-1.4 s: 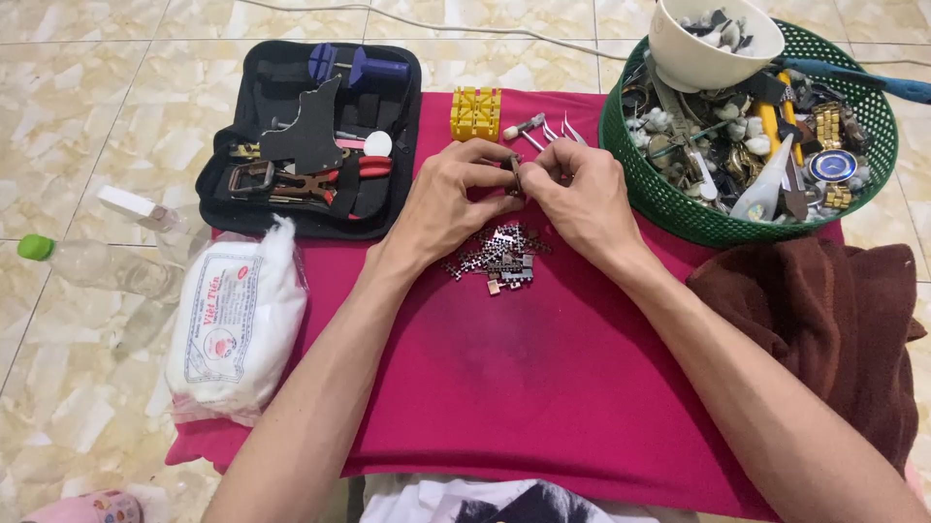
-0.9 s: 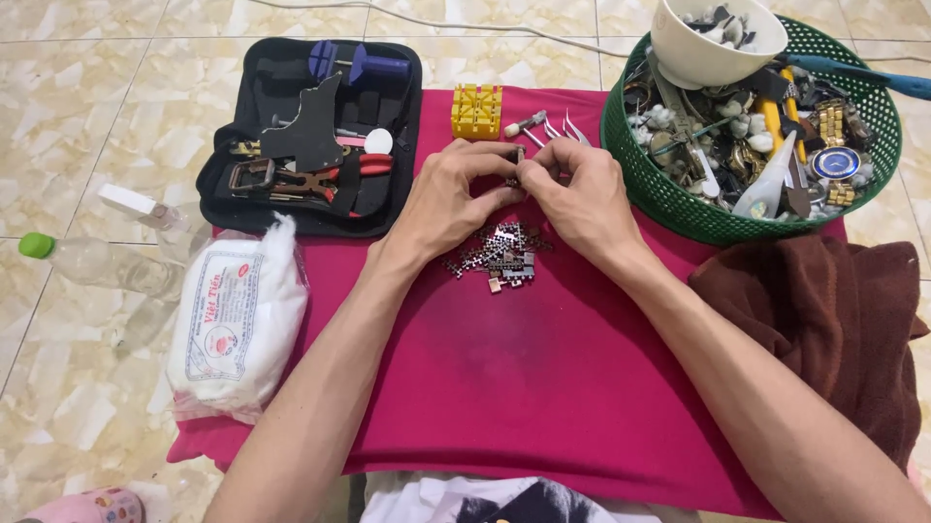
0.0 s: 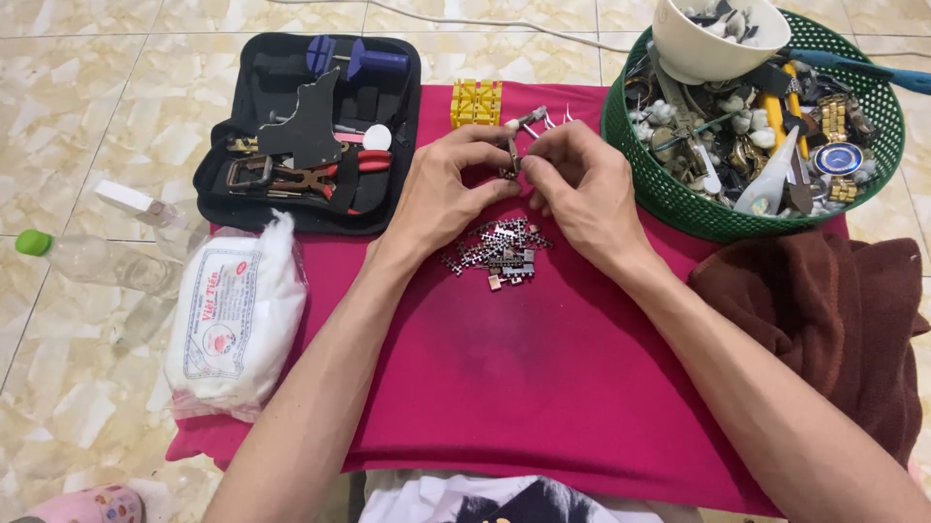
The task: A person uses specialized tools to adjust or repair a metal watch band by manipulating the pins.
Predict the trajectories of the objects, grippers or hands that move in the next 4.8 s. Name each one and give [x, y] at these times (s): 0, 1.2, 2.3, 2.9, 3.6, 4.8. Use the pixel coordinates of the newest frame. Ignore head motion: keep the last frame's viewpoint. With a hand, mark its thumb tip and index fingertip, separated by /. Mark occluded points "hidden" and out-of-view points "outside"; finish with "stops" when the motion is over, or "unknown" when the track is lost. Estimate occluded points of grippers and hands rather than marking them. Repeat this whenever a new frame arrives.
right hand: [529, 165]/[529, 157] [522, 178]/[515, 164] [532, 171]/[521, 166] [529, 181]/[520, 179] [532, 171]/[519, 169] [536, 172]/[524, 167]

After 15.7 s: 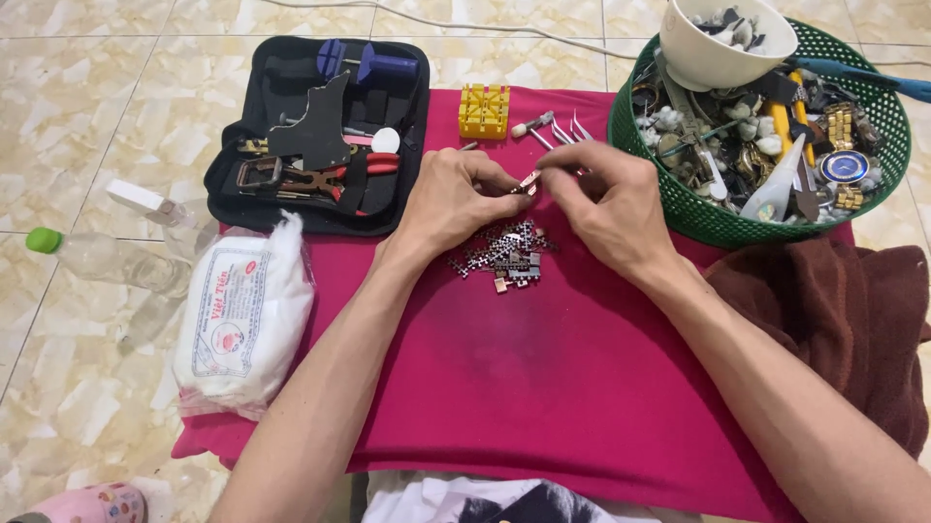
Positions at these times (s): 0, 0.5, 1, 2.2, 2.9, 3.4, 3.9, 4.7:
left hand: [520, 206]/[520, 186] [521, 205]/[523, 186] [521, 190]/[524, 173] [520, 185]/[526, 174] [523, 183]/[521, 170] [527, 209]/[526, 192] [528, 202]/[525, 186] [523, 181]/[522, 171]

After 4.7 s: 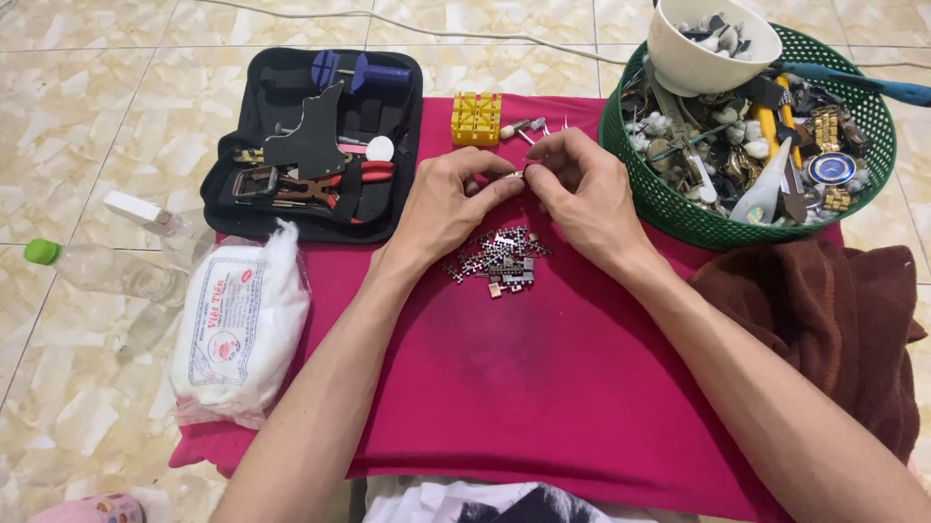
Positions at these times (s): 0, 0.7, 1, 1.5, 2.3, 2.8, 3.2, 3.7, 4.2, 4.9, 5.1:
left hand: [516, 186]/[516, 176] [514, 176]/[515, 171] [517, 196]/[517, 176] [512, 204]/[510, 184] [523, 210]/[516, 189] stops

